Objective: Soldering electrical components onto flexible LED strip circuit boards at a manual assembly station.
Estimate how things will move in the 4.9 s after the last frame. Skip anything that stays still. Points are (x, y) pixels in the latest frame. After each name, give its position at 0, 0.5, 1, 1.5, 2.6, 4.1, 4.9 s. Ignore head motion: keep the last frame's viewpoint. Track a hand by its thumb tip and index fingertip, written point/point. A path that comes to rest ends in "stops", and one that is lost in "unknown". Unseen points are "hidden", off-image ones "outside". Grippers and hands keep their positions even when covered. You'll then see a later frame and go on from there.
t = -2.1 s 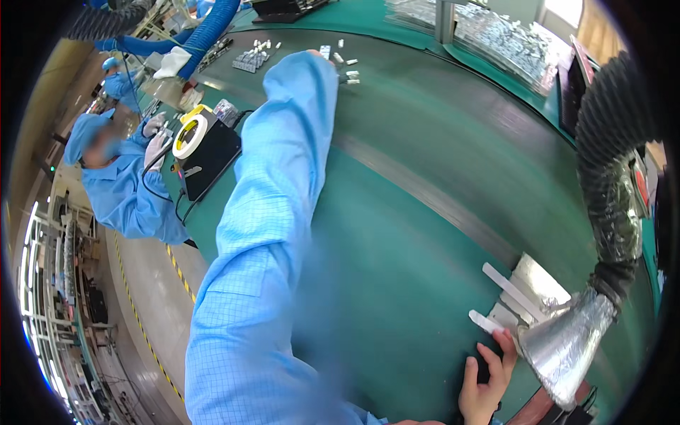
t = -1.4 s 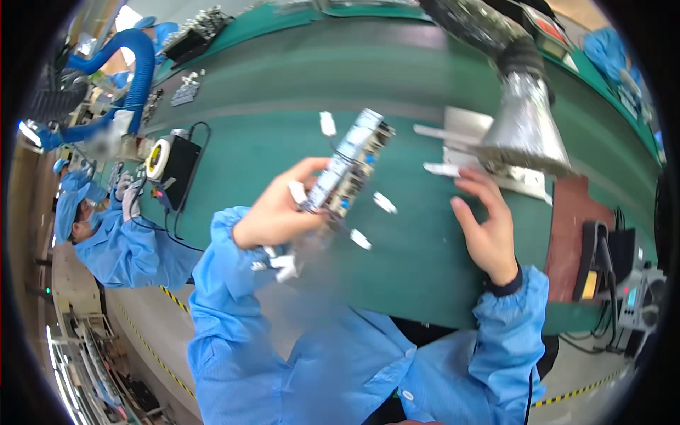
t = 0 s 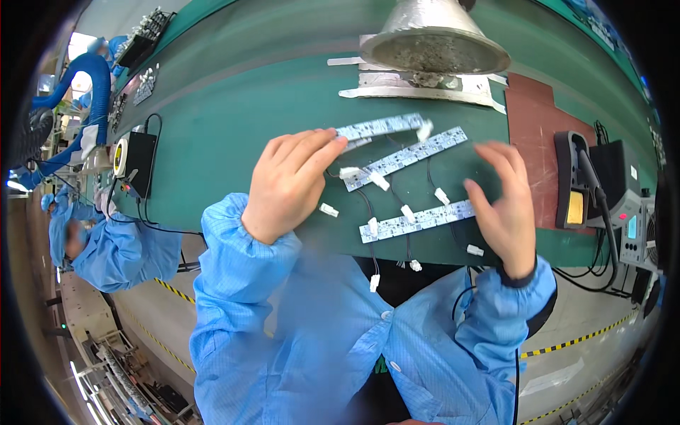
long white LED strip with wire connectors: (372, 127) (375, 114) (385, 137) (370, 127) (415, 171) (438, 160) (416, 131)
short white LED strip with wire connectors: (353, 145) (350, 136) (364, 157) (362, 159) (412, 184) hidden (407, 169)
long white LED strip with wire connectors: (406, 158) (423, 186) (421, 193) (411, 184) stops
left hand: (316, 167)/(343, 141) (331, 150)/(349, 118) (345, 152)/(357, 120) (338, 146)/(350, 125) (375, 198)/(396, 165) (401, 200)/(429, 163) (378, 140)/(389, 120)
right hand: (477, 185)/(482, 150) (470, 200)/(466, 180) (466, 209)/(457, 187) (455, 170)/(454, 152) (491, 131)/(487, 126) (500, 144)/(497, 147) (533, 137)/(529, 135)

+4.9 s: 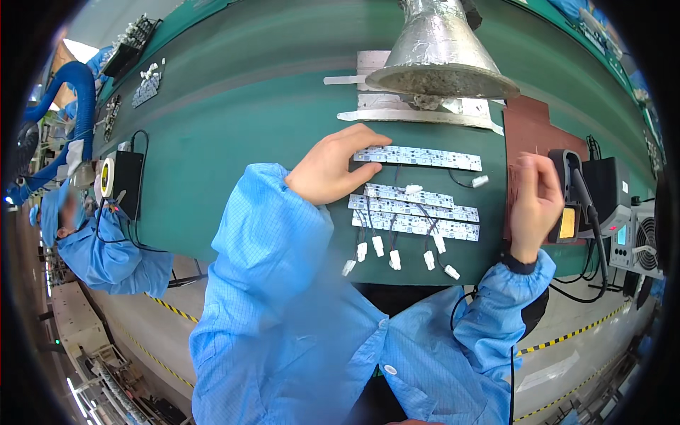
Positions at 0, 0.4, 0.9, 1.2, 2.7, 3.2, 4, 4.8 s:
long white LED strip with wire connectors: (416, 157) (413, 158) (411, 161) (410, 143) stops
black-handled soldering iron: (583, 194) (583, 194) (585, 194) (564, 207) (450, 188) (450, 189) (495, 179) (495, 180)
right hand: (531, 162)/(527, 159) (599, 250)/(591, 243) (626, 265)/(617, 259) (616, 232)/(585, 228) (487, 189)/(467, 195) (485, 186)/(469, 196) (525, 165)/(504, 182) (522, 163)/(502, 181)

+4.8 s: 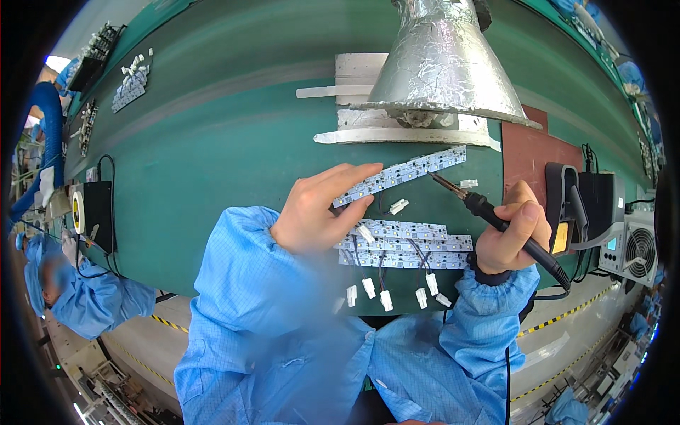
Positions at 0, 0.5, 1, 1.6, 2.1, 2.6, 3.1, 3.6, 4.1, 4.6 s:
long white LED strip with wire connectors: (399, 173) (398, 173) (399, 173) (400, 172) (399, 172) (382, 176) (287, 118) (288, 126) stops
short white LED strip with wire connectors: (399, 231) (399, 231) (399, 231) (399, 231) (399, 231) (399, 231) (399, 231) (396, 228) (394, 189) (398, 192)
black-handled soldering iron: (496, 218) (528, 198) (524, 198) (523, 198) (523, 198) (547, 194) (545, 192) (543, 194) (513, 223) (462, 248)
right hand: (528, 203)/(502, 213) (565, 183)/(537, 193) (554, 177)/(528, 193) (554, 178)/(527, 192) (551, 176)/(526, 193) (579, 184)/(552, 191) (575, 178)/(550, 187) (573, 179)/(547, 186) (560, 224)/(526, 233) (497, 248)/(479, 248)

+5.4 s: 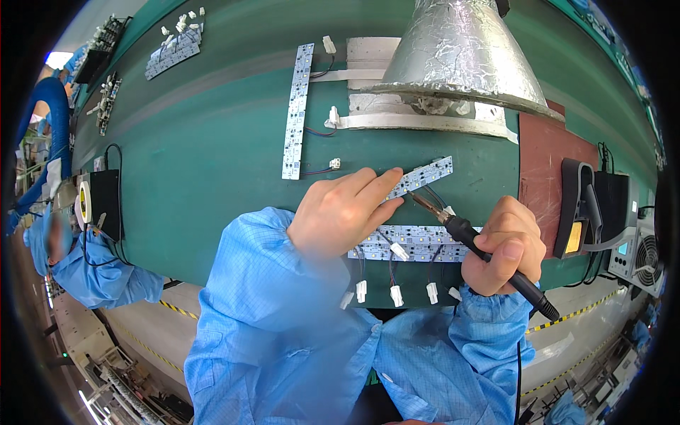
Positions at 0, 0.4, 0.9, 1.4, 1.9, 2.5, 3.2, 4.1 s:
short white LED strip with wire connectors: (411, 181) (412, 180) (408, 181) (409, 179) (410, 179) (257, 75) (286, 84) (286, 84)
long white LED strip with wire connectors: (414, 235) (414, 235) (414, 235) (414, 235) (414, 235) (414, 235) (414, 235) (416, 174)
black-handled soldering iron: (475, 241) (517, 224) (516, 212) (513, 210) (516, 210) (547, 204) (544, 197) (489, 247)
left hand: (393, 204)/(399, 173) (393, 203)/(397, 171) (388, 202)/(394, 172) (387, 202)/(392, 172) (388, 201)/(393, 171) (253, 116)/(245, 111) (295, 126)/(282, 103) (380, 201)/(394, 168)
right hand: (502, 235)/(491, 243) (559, 221)/(528, 227) (550, 193)/(525, 209) (546, 192)/(522, 210) (552, 192)/(525, 209) (583, 191)/(555, 205) (582, 182)/(555, 195) (529, 255)/(504, 249)

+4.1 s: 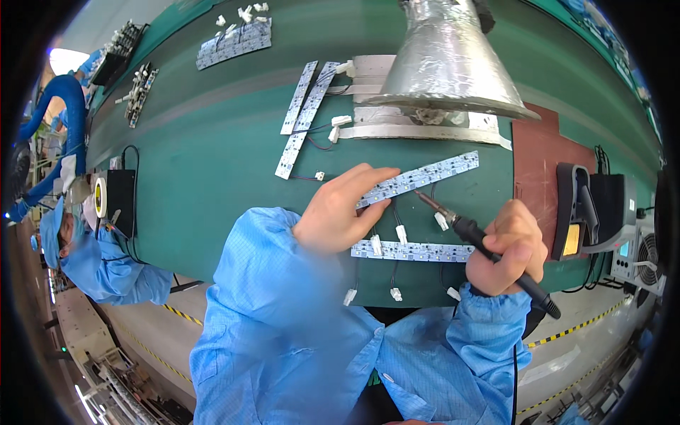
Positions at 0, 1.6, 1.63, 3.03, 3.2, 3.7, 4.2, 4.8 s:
black-handled soldering iron: (480, 239) (499, 218) (501, 219) (537, 200) (534, 199) (531, 199) (530, 198) (550, 193)
right hand: (518, 243)/(496, 242) (537, 211)/(513, 223) (536, 210)/(512, 221) (576, 187)/(547, 195) (568, 182)/(541, 192) (563, 180)/(537, 193) (563, 178)/(537, 192) (588, 186)/(565, 197)

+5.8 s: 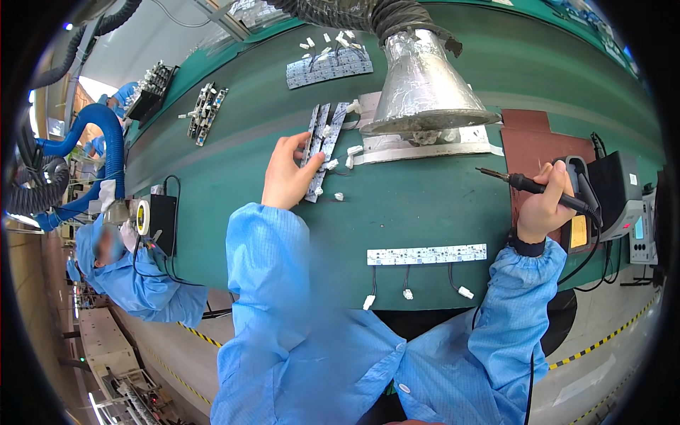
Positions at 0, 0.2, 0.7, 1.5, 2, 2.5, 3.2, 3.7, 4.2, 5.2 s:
short white LED strip with wire connectors: (320, 131) (327, 140) (330, 137) (330, 144) stops
long white LED strip with wire connectors: (309, 143) (318, 168) (315, 165) (322, 170) (321, 163) stops
bunch of wired LED strips: (329, 66) (329, 66) (329, 66) (329, 66) (329, 66) (360, 56) (309, 64) (341, 56) (313, 54) (457, 219)
left hand: (322, 158)/(307, 136) (330, 168)/(315, 149) (327, 158)/(314, 144) (333, 163)/(320, 148) (321, 150)/(316, 139) (351, 76)/(336, 49) (300, 66)/(286, 62) (329, 52)/(325, 41) (316, 49)/(315, 41) (379, 233)/(422, 206)
right hand: (559, 164)/(541, 182) (559, 164)/(541, 182) (560, 163)/(541, 183) (559, 162)/(540, 181) (555, 161)/(538, 178) (557, 166)/(540, 188) (560, 170)/(543, 189) (560, 167)/(544, 190) (561, 173)/(545, 194) (570, 156)/(552, 172)

